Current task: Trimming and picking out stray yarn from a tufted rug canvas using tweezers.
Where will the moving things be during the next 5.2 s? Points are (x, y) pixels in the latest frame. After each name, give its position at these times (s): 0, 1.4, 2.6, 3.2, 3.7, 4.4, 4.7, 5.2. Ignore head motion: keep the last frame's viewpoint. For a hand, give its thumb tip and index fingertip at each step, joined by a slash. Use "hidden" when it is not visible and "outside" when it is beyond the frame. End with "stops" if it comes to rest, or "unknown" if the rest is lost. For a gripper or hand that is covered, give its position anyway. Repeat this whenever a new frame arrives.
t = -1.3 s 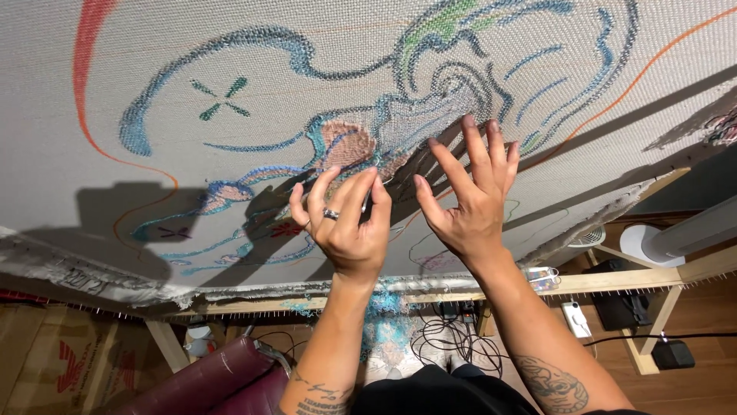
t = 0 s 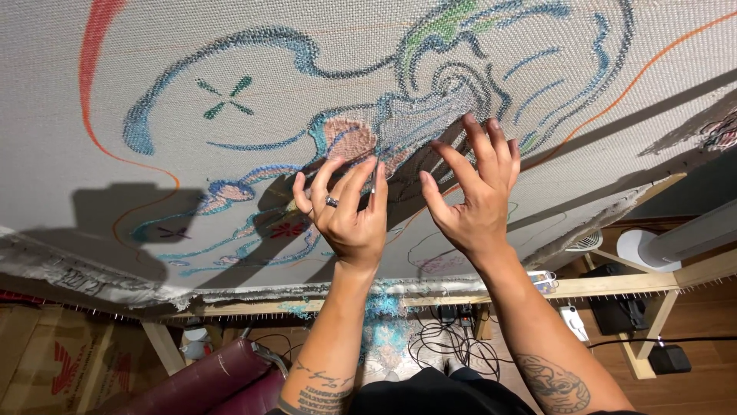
metal tweezers: (373, 184) (371, 187) (355, 199) (366, 187) (369, 203) (375, 193) (372, 192) (354, 190)
left hand: (382, 164)/(375, 159) (379, 168)/(376, 171) (374, 191)/(364, 186) (378, 169)/(371, 175) (379, 185)/(376, 191) (392, 191)/(384, 191) (389, 190)/(378, 191) (368, 175)/(359, 175)
right hand: (419, 170)/(432, 142) (419, 169)/(432, 143) (402, 188)/(411, 178) (403, 188)/(419, 168) (403, 186)/(419, 168) (410, 187)/(415, 178) (415, 183)/(418, 181) (429, 181)/(422, 186)

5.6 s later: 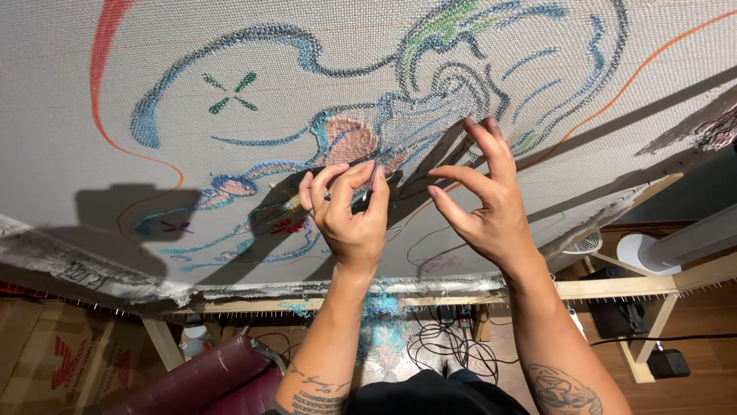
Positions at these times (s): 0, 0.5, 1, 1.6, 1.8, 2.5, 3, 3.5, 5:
metal tweezers: (371, 184) (384, 197) (372, 189) (385, 205) (377, 203) (371, 191) (383, 205) (374, 201) (402, 218)
fluffy light blue yarn tuft: hidden hidden hidden hidden hidden hidden (385, 167) (380, 166) (416, 181)
left hand: (379, 167)/(374, 172) (399, 185)/(392, 191) (382, 170)/(375, 175) (397, 183)/(392, 189) (387, 182)/(382, 186) (377, 168)/(376, 178) (389, 188)/(388, 195) (382, 178)/(377, 185) (415, 200)/(408, 209)

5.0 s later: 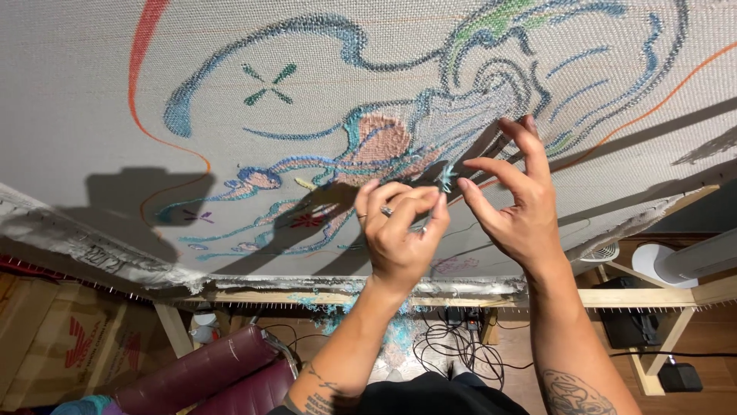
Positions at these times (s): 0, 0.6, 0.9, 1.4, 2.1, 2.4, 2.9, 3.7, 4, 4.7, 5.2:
metal tweezers: (428, 213) (404, 185) (408, 193) (420, 203) (400, 187) (400, 188) (424, 208) (397, 188) (398, 197) (393, 192) (393, 190)
small blue and white yarn tuft: hidden hidden (414, 159) (437, 180) (446, 177) (448, 178) (441, 184) (446, 180) (436, 179) hidden hidden
left hand: (443, 195)/(435, 205) (411, 165)/(406, 175) (414, 170)/(412, 181) (436, 191)/(428, 194) (411, 166)/(405, 170) (408, 165)/(406, 177) (439, 191)/(433, 196) (405, 164)/(403, 174) (407, 171)/(405, 183) (407, 175)/(402, 177) (401, 166)/(400, 175)
right hand: (457, 178)/(465, 161) (459, 178)/(467, 161) (457, 176)/(465, 160) (440, 187)/(444, 169) (445, 178)/(452, 168) (448, 177)/(454, 167) (440, 184)/(442, 165) (447, 182)/(454, 170) (436, 180)/(443, 165) (437, 170)/(437, 162) (439, 171)/(442, 167)

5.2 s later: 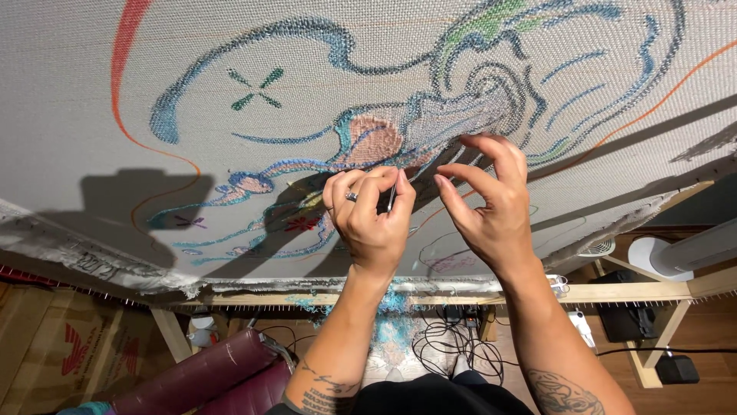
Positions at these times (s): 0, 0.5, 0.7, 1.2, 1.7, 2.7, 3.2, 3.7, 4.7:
metal tweezers: (391, 196) (396, 204) (412, 220) (361, 191) (366, 184) (396, 184) (402, 193) (406, 185) (434, 205)
left hand: (399, 171)/(398, 180) (402, 189)/(400, 200) (424, 200)/(419, 210) (378, 180)/(378, 177) (378, 181)/(377, 174) (411, 167)/(410, 162) (414, 179)/(414, 177) (412, 179)/(410, 175) (443, 199)/(441, 199)
right hand: (438, 175)/(441, 171) (410, 178)/(416, 165) (404, 174)/(407, 167) (416, 179)/(424, 166) (419, 147)/(425, 149) (482, 167)/(490, 160) (473, 166)/(502, 133) (461, 170)/(503, 122) (447, 172)/(495, 113)

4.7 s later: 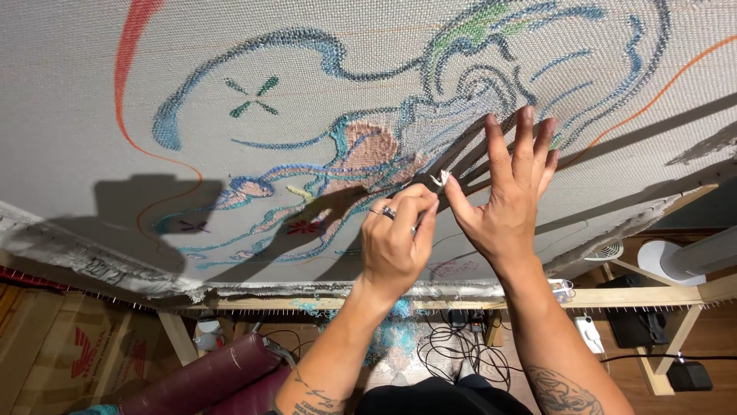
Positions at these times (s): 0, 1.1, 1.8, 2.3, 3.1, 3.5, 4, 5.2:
metal tweezers: (427, 207) (418, 199) (371, 188) (375, 188) (409, 172) (417, 201) (407, 194) (422, 185)
left hand: (436, 202)/(434, 202) (431, 185)/(429, 185) (381, 191)/(376, 176) (383, 193)/(378, 179) (412, 172)/(413, 159) (428, 191)/(433, 187) (419, 192)/(413, 181) (421, 173)/(424, 170)
right hand: (441, 174)/(485, 116) (438, 180)/(478, 125) (405, 178)/(421, 151) (419, 162)/(421, 156) (433, 186)/(443, 167) (430, 177)/(445, 152) (433, 177)/(438, 176) (432, 177)/(444, 166)

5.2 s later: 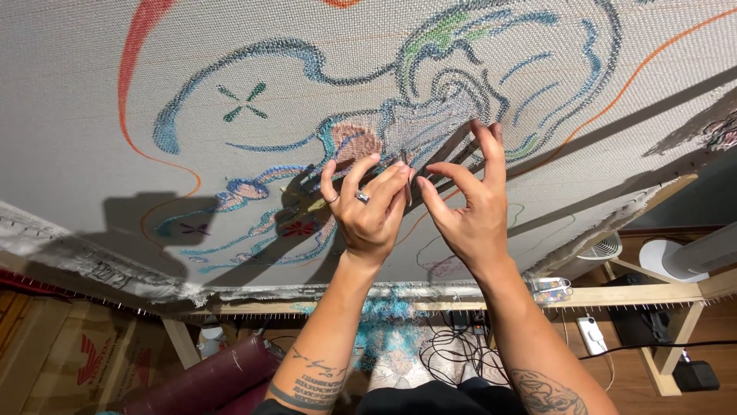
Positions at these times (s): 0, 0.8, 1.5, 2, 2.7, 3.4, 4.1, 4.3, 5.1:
metal tweezers: (408, 184) (409, 183) (410, 188) (413, 189) (412, 190) (413, 194) (405, 203) (395, 197) (405, 195)
left hand: (407, 174)/(409, 170) (404, 172)/(412, 171) (406, 172)/(412, 172) (410, 173)/(416, 176) (407, 177)/(413, 178) (416, 180)/(419, 188) (416, 192)/(409, 194) (407, 185)/(400, 188) (413, 175)/(412, 186)
right hand: (417, 177)/(428, 166) (419, 174)/(430, 166) (424, 174)/(445, 151) (423, 177)/(442, 152) (421, 178)/(439, 152) (420, 177)/(438, 153) (420, 174)/(424, 172) (408, 180)/(423, 166) (417, 177)/(435, 161)

